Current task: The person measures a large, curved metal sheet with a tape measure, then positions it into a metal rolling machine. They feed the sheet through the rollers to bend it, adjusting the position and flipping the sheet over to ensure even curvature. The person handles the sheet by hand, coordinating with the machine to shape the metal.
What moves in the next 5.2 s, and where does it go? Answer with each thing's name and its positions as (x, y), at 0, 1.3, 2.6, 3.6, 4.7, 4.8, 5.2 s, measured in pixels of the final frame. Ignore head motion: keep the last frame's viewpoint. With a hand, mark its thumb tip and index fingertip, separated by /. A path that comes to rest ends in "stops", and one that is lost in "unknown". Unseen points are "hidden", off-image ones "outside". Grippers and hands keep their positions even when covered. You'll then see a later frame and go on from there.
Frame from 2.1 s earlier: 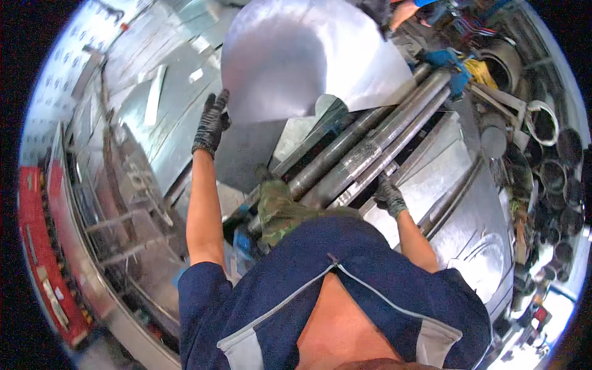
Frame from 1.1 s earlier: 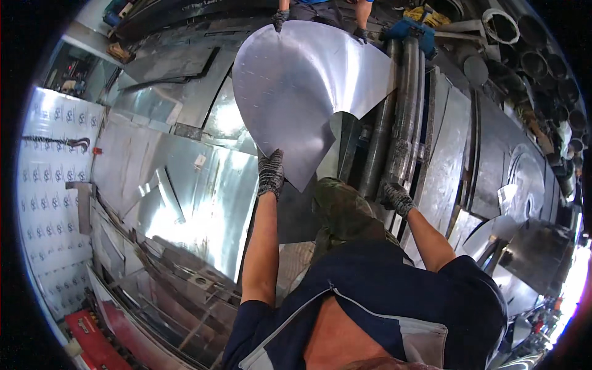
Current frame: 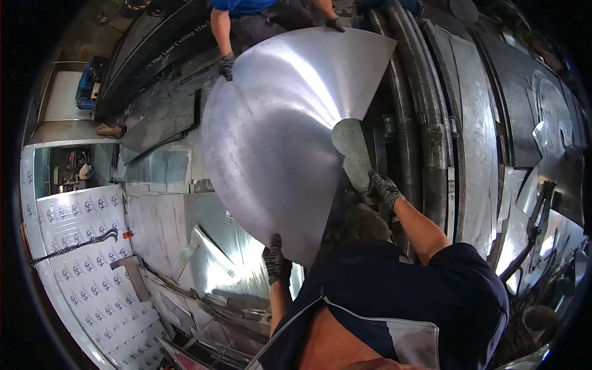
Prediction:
fan-shaped curved metal sheet: (282, 129) (305, 119) (319, 94) stops
tape measure with green blade: hidden (346, 217) (305, 215) (314, 141) (321, 131) stops
left hand: (276, 235)/(280, 232) (296, 209)/(296, 213) (308, 223)/(310, 224) (318, 133)/(319, 136) (326, 122)/(326, 126) stops
right hand: (372, 172)/(371, 182) (344, 220)/(346, 214) (374, 114)/(368, 118) (356, 233)/(352, 228) (362, 240)/(359, 234) stops

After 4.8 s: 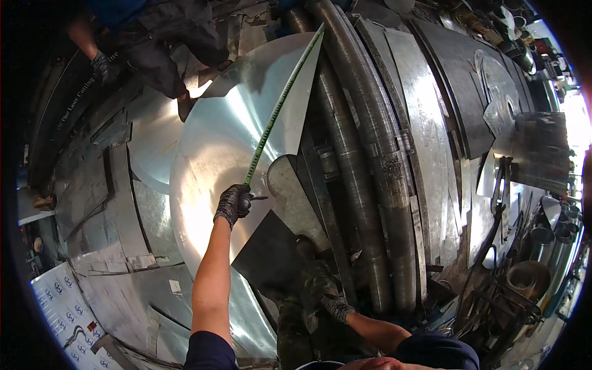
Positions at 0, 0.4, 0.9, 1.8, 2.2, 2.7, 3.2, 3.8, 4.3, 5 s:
tape measure with green blade: (242, 200) (244, 198) (238, 205) (239, 199) (240, 200) (239, 202) (242, 224) (213, 302) (221, 301) (219, 301)
left hand: (246, 186)/(247, 191) (248, 184)/(249, 189) (242, 191)/(243, 196) (243, 186)/(244, 191) (242, 188)/(243, 193) (243, 189)/(243, 194) (244, 215)/(248, 219) (214, 296)/(217, 300) (219, 295)/(222, 295) (216, 295)/(221, 296)
right hand: (327, 301)/(321, 294) (323, 304)/(320, 295) (325, 303)/(321, 296) (323, 300)/(322, 294) (323, 302)/(323, 295) (324, 302)/(322, 295) (328, 299)/(321, 298) (314, 307)/(315, 308) (312, 314)/(312, 314) (319, 323)/(322, 321)

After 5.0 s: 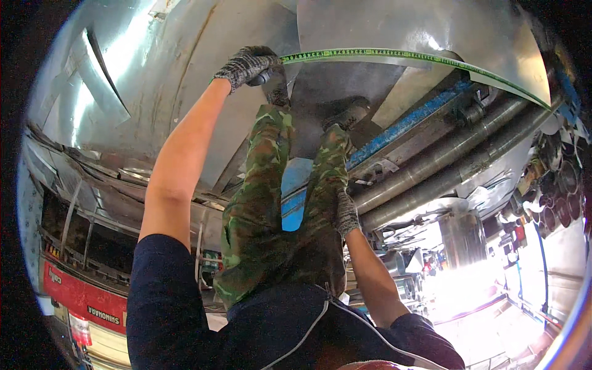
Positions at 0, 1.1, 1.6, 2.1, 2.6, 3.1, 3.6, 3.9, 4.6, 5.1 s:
tape measure with green blade: (265, 69) (261, 67) (257, 68) (258, 67) (259, 68) (257, 68) (255, 68) (250, 73) (252, 151) (290, 244)
left hand: (277, 59)/(276, 64) (274, 59)/(271, 62) (271, 59)/(268, 60) (270, 59)/(268, 59) (272, 61)/(267, 62) (271, 60)/(267, 63) (270, 59)/(265, 61) (269, 60)/(259, 70) (260, 149)/(258, 150) (276, 211)/(277, 205)
right hand: (339, 190)/(332, 187) (340, 186)/(331, 190) (338, 189)/(333, 190) (340, 186)/(332, 188) (338, 187)/(332, 186) (343, 187)/(335, 188) (344, 185)/(336, 187) (339, 184)/(332, 185) (361, 145)/(350, 142) (483, 144)/(476, 134)

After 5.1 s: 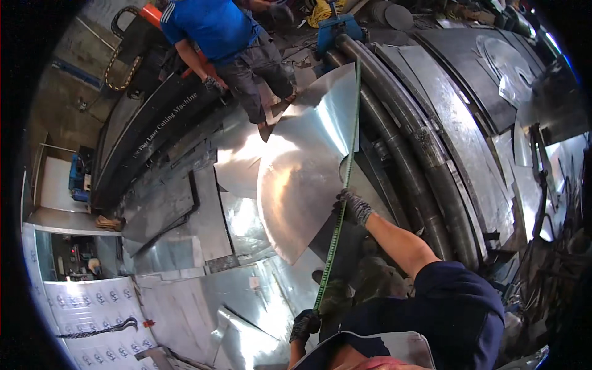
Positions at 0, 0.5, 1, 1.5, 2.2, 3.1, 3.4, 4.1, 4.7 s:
tape measure with green blade: (313, 322) (294, 320) (290, 313) (283, 309) (281, 307) (310, 284) (341, 292) (415, 320) (459, 313)
left hand: (317, 318)/(319, 316) (302, 311)/(300, 314) (296, 309)/(298, 305) (293, 305)/(294, 299) (286, 301)/(286, 303) (312, 269)/(312, 277) (346, 284)/(352, 283) (300, 271)/(297, 268) (352, 303)/(347, 294)
right hand: (342, 193)/(337, 198) (407, 221)/(400, 223) (403, 245)/(394, 247) (378, 256)/(372, 253) (405, 279)/(408, 276) (357, 288)/(358, 283) (345, 297)/(347, 286) (423, 318)/(416, 318) (452, 320)/(441, 317)

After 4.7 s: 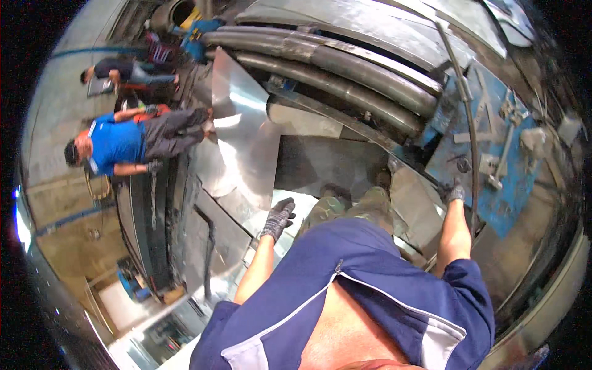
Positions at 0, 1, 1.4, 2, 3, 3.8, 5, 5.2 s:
left hand: (293, 205)/(292, 201) (254, 195)/(257, 196) (254, 192)/(259, 193) (232, 166)/(238, 168) (197, 91)/(199, 93) (179, 18)/(174, 21) stops
right hand: (458, 176)/(447, 180) (363, 140)/(364, 139) (342, 137)/(344, 142) (297, 62)/(303, 62) (251, 36)/(258, 30) (246, 37)/(252, 31) stops

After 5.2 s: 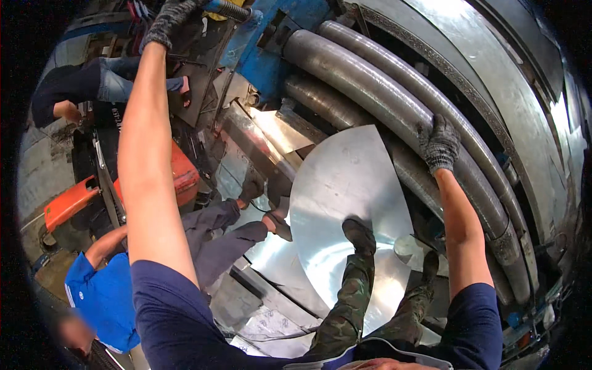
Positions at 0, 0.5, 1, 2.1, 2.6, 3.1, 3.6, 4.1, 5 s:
fan-shaped curved metal sheet: (344, 227) (344, 227) (344, 227) (344, 227) (344, 227) (372, 244) (377, 242) (377, 248) (324, 306)
left hand: outside (303, 280)/(293, 272) (344, 354)/(345, 350) (389, 369)/(388, 364) (375, 363)/(375, 359) (369, 335)/(363, 333) (360, 330)/(362, 326) (367, 345)/(370, 340) outside
right hand: (427, 127)/(442, 117) (421, 133)/(437, 112) (480, 223)/(490, 206) (457, 295)/(461, 286) (431, 287)/(433, 281) (399, 260)/(407, 248) (400, 247)/(411, 241) (408, 256)/(420, 250) (379, 312)/(389, 301)

